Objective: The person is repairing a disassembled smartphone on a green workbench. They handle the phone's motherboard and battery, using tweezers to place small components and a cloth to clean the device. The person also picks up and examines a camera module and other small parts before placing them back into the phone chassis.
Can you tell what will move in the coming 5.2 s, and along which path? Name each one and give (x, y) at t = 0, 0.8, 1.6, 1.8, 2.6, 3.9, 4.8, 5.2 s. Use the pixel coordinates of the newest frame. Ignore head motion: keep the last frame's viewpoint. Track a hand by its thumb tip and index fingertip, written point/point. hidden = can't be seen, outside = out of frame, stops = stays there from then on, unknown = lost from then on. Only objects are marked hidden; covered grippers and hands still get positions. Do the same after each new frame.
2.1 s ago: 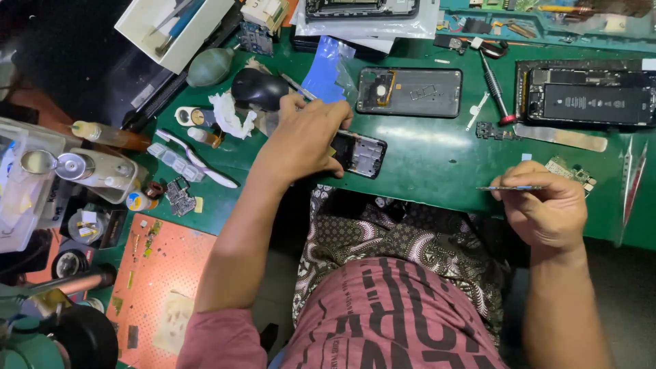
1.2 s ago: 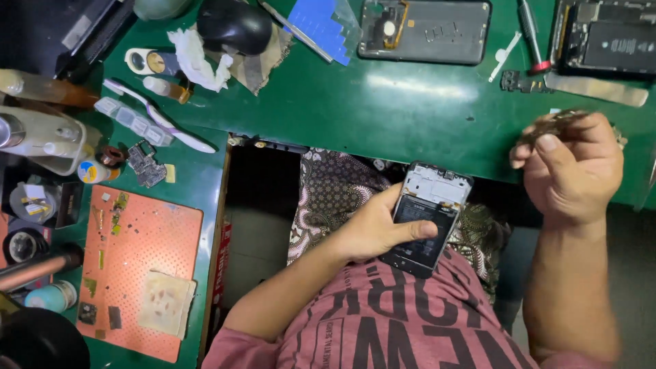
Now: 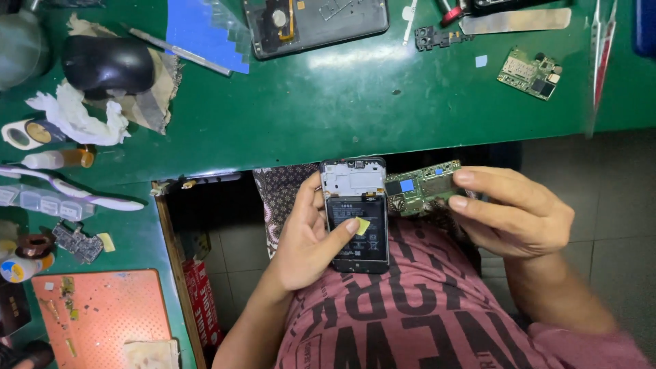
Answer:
open smartphone chassis with battery: (356, 215) (375, 233) (368, 236) (368, 237) (363, 244) (369, 240) stops
green motherboard with blue pads and copper shield: (423, 189) (395, 196) (393, 198) (394, 202) (395, 209) (373, 212) stops
left hand: (354, 223)/(333, 169) (354, 220)/(352, 175) (331, 211)/(349, 180) (332, 212)/(349, 181) (332, 215)/(348, 186) (332, 210)/(351, 188) (339, 216)/(350, 184) (346, 221)/(353, 186)
right hand: (451, 209)/(458, 201) (417, 196)/(434, 185) (420, 212)/(432, 201) (421, 226)/(431, 217) (425, 232)/(431, 225) (400, 209)/(405, 198) (404, 207)/(404, 196) (401, 206)/(399, 195)

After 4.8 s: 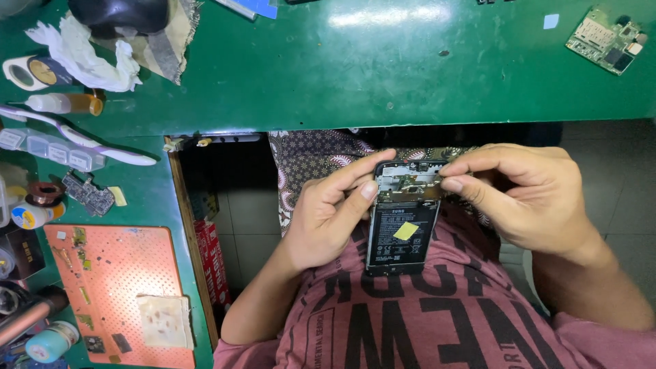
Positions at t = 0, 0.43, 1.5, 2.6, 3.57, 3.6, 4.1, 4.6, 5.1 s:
open smartphone chassis with battery: (404, 217) (404, 220) (403, 220) (390, 224) (372, 231) stops
green motherboard with blue pads and copper shield: (409, 186) (409, 185) (407, 184) (388, 187) (369, 181) (365, 179) (365, 192) (367, 194) (361, 197)
left hand: (373, 187)/(388, 153) (380, 193)/(391, 155) (375, 192)/(385, 156) (391, 192)/(417, 137) (372, 184)/(398, 153) (370, 184)/(394, 151) (368, 197)/(394, 159) (370, 200)/(398, 164) (360, 200)/(387, 164)
right hand: (446, 184)/(448, 172) (444, 182)/(445, 170) (432, 187)/(432, 161) (413, 188)/(413, 160) (374, 265)/(365, 210) (376, 262)/(362, 209) (400, 271)/(394, 206) (399, 252)/(392, 207) (400, 267)/(387, 215)

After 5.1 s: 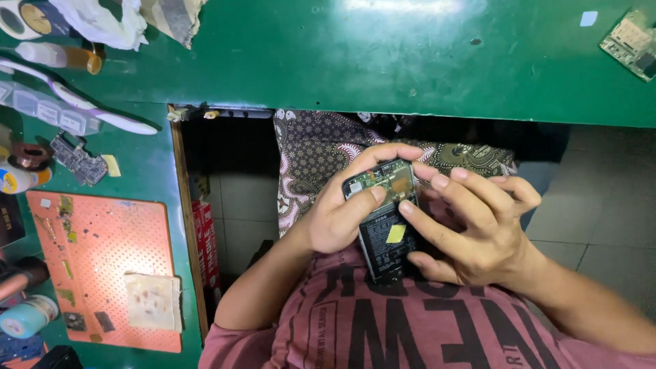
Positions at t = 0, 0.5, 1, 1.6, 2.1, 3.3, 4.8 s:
open smartphone chassis with battery: (387, 222) (388, 229) (380, 207) (409, 229) stops
green motherboard with blue pads and copper shield: (380, 184) (383, 192) (368, 168) (403, 192) (406, 195) (409, 198) (412, 204)
left hand: (381, 187)/(411, 152) (389, 196)/(418, 159) (386, 177)/(387, 133) (415, 199)/(407, 144) (422, 203)/(411, 163) (435, 212)/(414, 174) (435, 219)/(418, 180)
right hand: (415, 260)/(405, 206) (410, 255)/(402, 207) (427, 246)/(423, 228) (438, 217)/(440, 197) (449, 207)/(444, 202) (452, 218)/(447, 201) (449, 216)/(451, 211)

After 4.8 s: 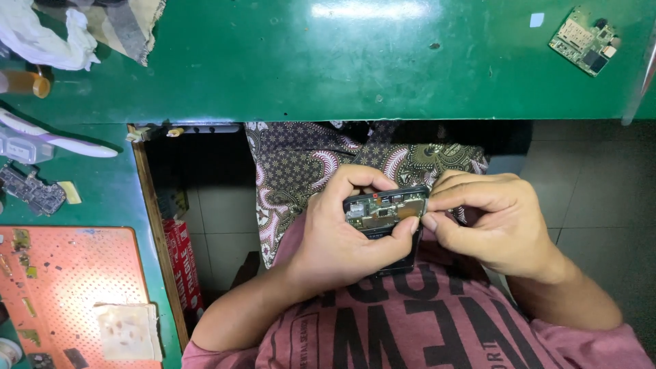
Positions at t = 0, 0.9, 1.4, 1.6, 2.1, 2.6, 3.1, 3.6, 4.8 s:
open smartphone chassis with battery: (385, 232) (386, 229) (385, 224) (360, 183) (329, 87) (344, 83) (350, 82) (353, 92) (335, 64)
green motherboard with blue pads and copper shield: (384, 209) (385, 207) (374, 186) (339, 144) (308, 25) (333, 26) (341, 23) (376, 37) (388, 39)
green motherboard with silver shield: (585, 42) (585, 42) (585, 42) (585, 42) (585, 42) (585, 42) (585, 42) (599, 39) (499, 75)
black plastic motherboard cover: hidden hidden outside outside outside outside (493, 20) (485, 33) (485, 33)
left hand: (408, 224)/(387, 186) (411, 219)/(391, 185) (414, 200)/(387, 163) (381, 154)/(340, 115) (338, 23)/(331, 5) (364, 19)/(374, 3) (381, 18)/outside (404, 46)/outside (489, 68)/(499, 40)
right hand: (422, 218)/(423, 213) (421, 211)/(428, 214) (432, 196)/(428, 191) (571, 90)/(589, 73) (640, 43)/outside (501, 2)/outside (479, 52)/(480, 43) (575, 47)/outside (583, 67)/(529, 58)

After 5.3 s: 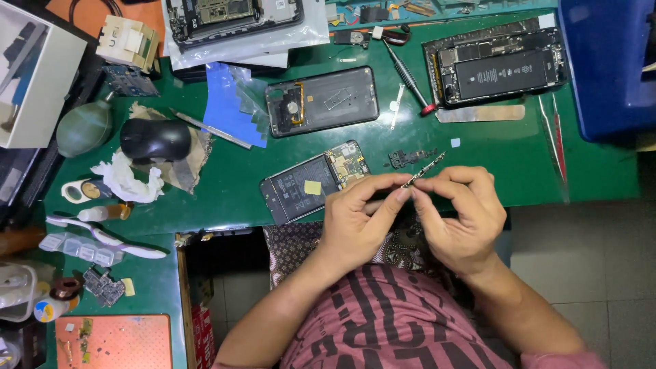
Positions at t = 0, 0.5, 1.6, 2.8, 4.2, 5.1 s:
green motherboard with silver shield: (423, 170) (431, 172) (433, 193) hidden hidden (379, 143)
tiny black camera module: hidden (410, 184) (397, 188) hidden (328, 147) (336, 146)
left hand: (406, 190)/(404, 175) (406, 184)/(409, 175) (392, 191)/(394, 179) (316, 140)/(333, 133) (302, 124)/(299, 101) (306, 126)/(303, 101)
right hand: (414, 187)/(418, 183) (414, 185)/(421, 183) (426, 198)/(456, 180) (342, 150)/(346, 148) (335, 161)/(334, 154) (341, 146)/(341, 144)

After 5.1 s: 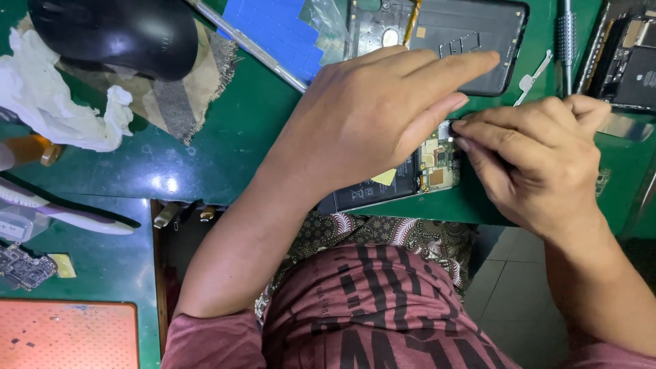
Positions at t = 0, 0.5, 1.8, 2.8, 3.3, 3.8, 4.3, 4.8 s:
tiny black camera module: (452, 130) (454, 128) hidden (449, 134) (450, 138) (454, 131) (454, 134) (462, 138)
left hand: (456, 100)/(488, 59) (453, 99)/(485, 57) (451, 96)/(484, 54) (456, 98)/(486, 53) (454, 96)/(485, 54) (453, 97)/(486, 51) (452, 98)/(484, 53) (477, 130)/(509, 88)
right hand: (458, 131)/(464, 130) (463, 122)/(467, 125) (455, 124)/(465, 134) (461, 133)/(469, 135) (451, 143)/(455, 132) (452, 146)/(466, 124) (453, 162)/(454, 144) (469, 179)/(469, 148)

